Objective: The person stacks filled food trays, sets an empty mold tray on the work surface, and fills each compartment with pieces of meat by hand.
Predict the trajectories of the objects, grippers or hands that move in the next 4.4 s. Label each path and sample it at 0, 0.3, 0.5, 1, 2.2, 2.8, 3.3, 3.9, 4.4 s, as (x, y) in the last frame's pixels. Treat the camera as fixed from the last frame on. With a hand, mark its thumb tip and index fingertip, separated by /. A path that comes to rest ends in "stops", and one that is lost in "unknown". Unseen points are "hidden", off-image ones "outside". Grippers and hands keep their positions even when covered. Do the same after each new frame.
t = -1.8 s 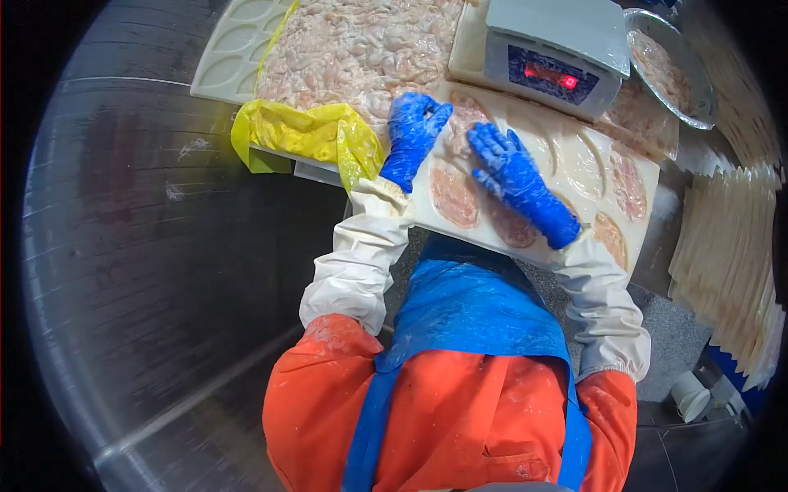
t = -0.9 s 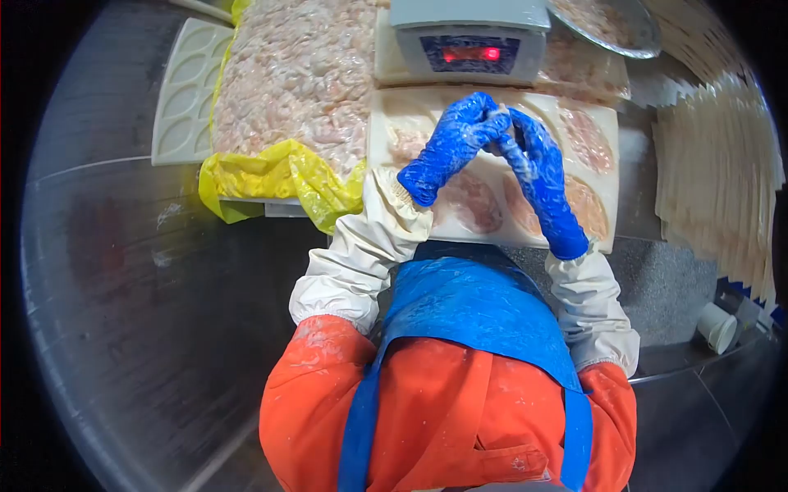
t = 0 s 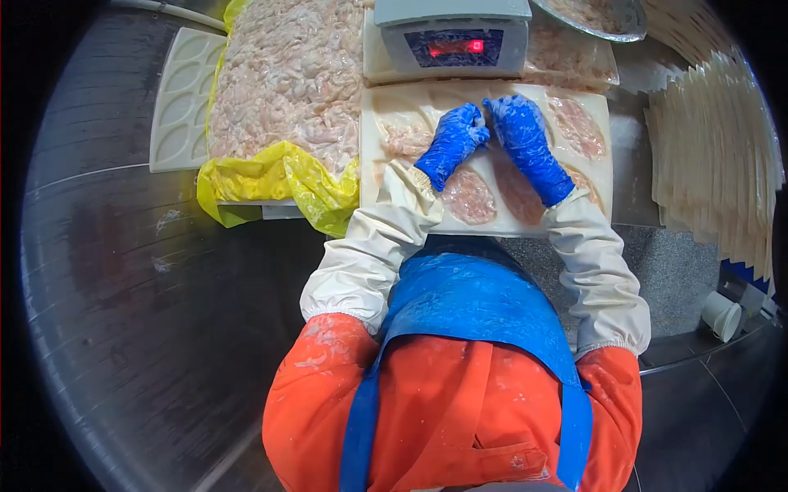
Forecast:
pink raw meat piece: (488, 119) (499, 125) (503, 123) (523, 115) (515, 118) stops
ragged raw meat strip: (405, 139) (405, 139) (405, 139) (405, 139) hidden (408, 126) (485, 118) (490, 119) (581, 34)
left hand: (484, 130)/(477, 129) (485, 124)/(479, 124) (488, 126)/(481, 127) (508, 125)/(514, 119) (428, 141)/(412, 124) (375, 130)/(372, 127) (453, 112)/(441, 99) (455, 87)/(450, 85) (408, 138)/(392, 116)
right hand: (494, 116)/(492, 109) (514, 111)/(509, 99) (526, 109)/(528, 83) (506, 148)/(500, 137) (512, 142)/(521, 111) (432, 106)/(431, 97) (519, 109)/(517, 95) (506, 95)/(503, 96) (613, 8)/outside

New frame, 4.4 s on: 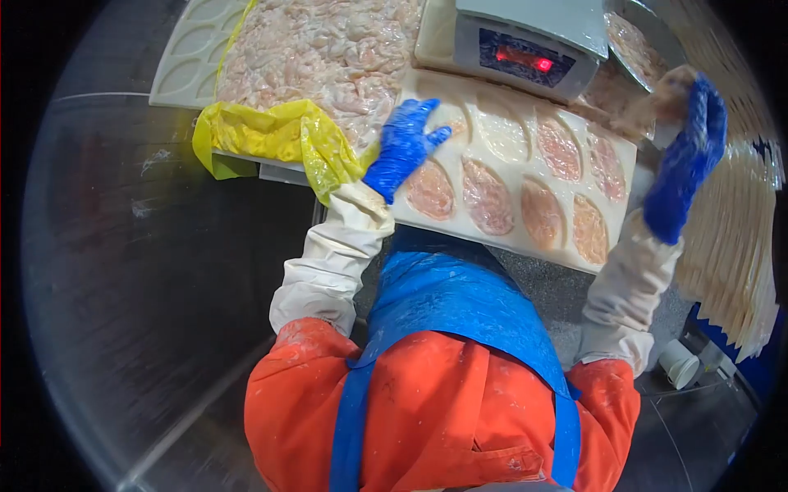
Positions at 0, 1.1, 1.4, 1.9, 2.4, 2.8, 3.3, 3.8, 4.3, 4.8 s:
pale raw meat piece: hidden hidden (370, 110) (404, 75) (520, 131) (522, 133) (516, 120) (515, 126) (507, 122) (503, 122)
left hand: (446, 132)/(434, 105) (385, 122)/(376, 116) (379, 126)/(369, 110) (422, 98)/(418, 84) (509, 158)/(507, 145) (492, 131)/(498, 127) (486, 142)/(497, 139) (494, 143)/(511, 129) (485, 149)/(500, 142) (480, 145)/(492, 139)
right hand: (694, 94)/(688, 74) (560, 68)/(560, 48) (501, 124)/(493, 109) (537, 157)/(528, 145) (528, 164)/(526, 146) (513, 172)/(513, 158) (497, 158)/(500, 141) (532, 178)/(529, 160) (524, 168)/(517, 158) (532, 155)/(528, 147)

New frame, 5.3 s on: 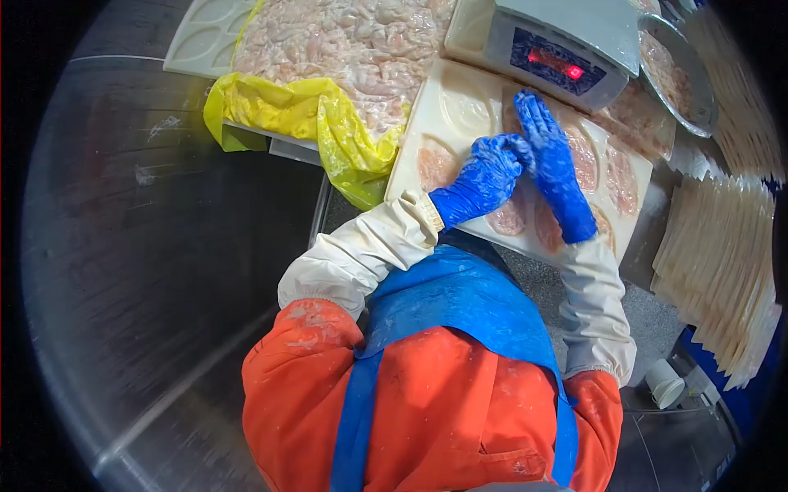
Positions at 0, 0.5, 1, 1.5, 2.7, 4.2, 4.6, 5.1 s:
pale raw meat piece: hidden hidden hidden (361, 59) (469, 118) (469, 117) (469, 118) (467, 110)
left hand: (505, 173)/(526, 159) (464, 143)/(468, 136) (364, 87)/(371, 77) (377, 70)/(367, 65) (458, 113)/(461, 108) (469, 85)/(457, 75) (481, 109)/(477, 102) (428, 87)/(436, 75)
right hand: (515, 137)/(521, 100) (488, 126)/(491, 85) (506, 150)/(500, 129) (536, 175)/(527, 161) (472, 150)/(468, 132) (489, 120)/(503, 96) (490, 123)/(503, 104) (479, 152)/(478, 128)

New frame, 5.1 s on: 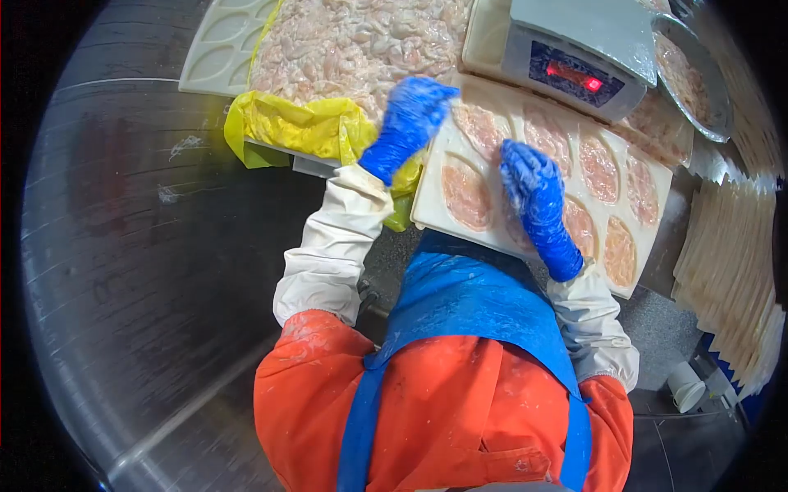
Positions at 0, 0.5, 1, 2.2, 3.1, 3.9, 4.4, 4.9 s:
left hand: (449, 105)/(456, 92) (469, 128)/(475, 104) (475, 121)/(473, 83) (401, 196)/(394, 180) (425, 192)/(435, 196) (423, 224)/(417, 194) (411, 208)/(409, 192) (639, 204)/(643, 201)
right hand: (501, 171)/(500, 147) (477, 169)/(484, 125) (524, 151)/(533, 110) (570, 191)/(578, 157) (635, 210)/(652, 184) (632, 289)/(633, 278) (655, 259)/(663, 247) (638, 213)/(639, 200)

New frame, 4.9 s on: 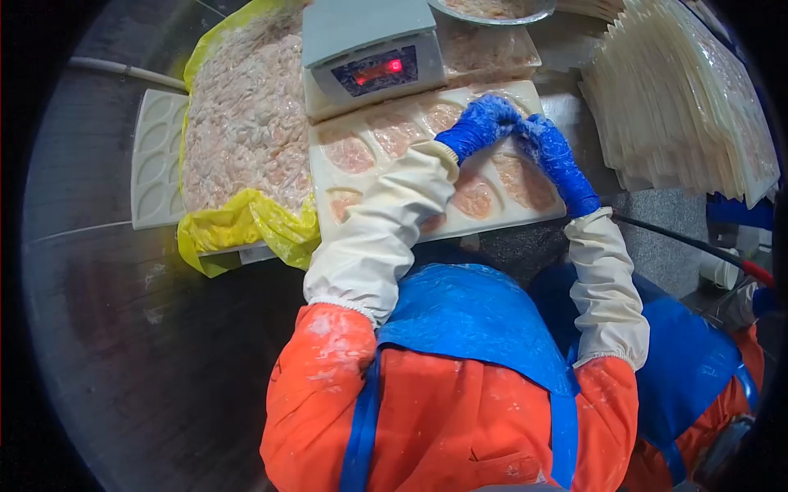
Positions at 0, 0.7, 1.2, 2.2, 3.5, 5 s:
left hand: (513, 128)/(516, 122) (515, 123)/(511, 122) (527, 133)/(520, 125) (524, 127)/(528, 123) (327, 261)/(326, 249) (354, 267)/(356, 259)
right hand: (517, 135)/(509, 124) (561, 141)/(556, 129) (520, 124)/(511, 127) (564, 124)/(562, 112) (480, 153)/(467, 124) (531, 197)/(523, 176)

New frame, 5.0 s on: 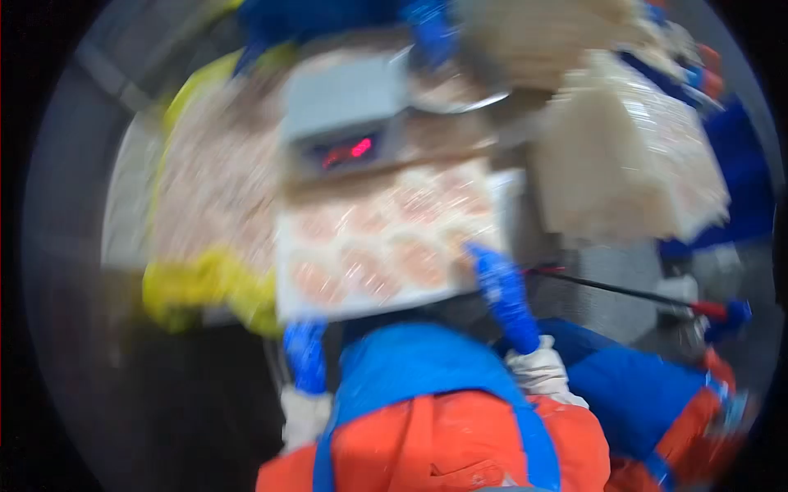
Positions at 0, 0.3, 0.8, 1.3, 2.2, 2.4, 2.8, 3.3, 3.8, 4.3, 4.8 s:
white mold tray with oval compartments: (388, 240) (388, 240) (389, 235) (387, 232) (330, 117) (328, 115) (328, 115) (325, 105) (536, 120) (673, 147) (682, 151)
left hand: (321, 330)/(322, 323) (299, 317)/(293, 311) (301, 311)/(314, 300) (285, 303)/(300, 292) (242, 196)/(262, 182) (237, 257)/(248, 239) (214, 265)/(188, 263) (212, 175)/(225, 164) (276, 177)/(289, 160) (636, 143)/(631, 166) (644, 158)/(637, 183)
right hand: (479, 265)/(472, 248) (526, 233)/(558, 187) (516, 256)/(521, 244) (527, 269)/(516, 263) (478, 153)/(461, 143) (505, 205)/(489, 198) (510, 204)/(495, 198) (446, 117)/(434, 123) (694, 302)/(690, 275) (722, 242)/(719, 228) (697, 231)/(710, 215)

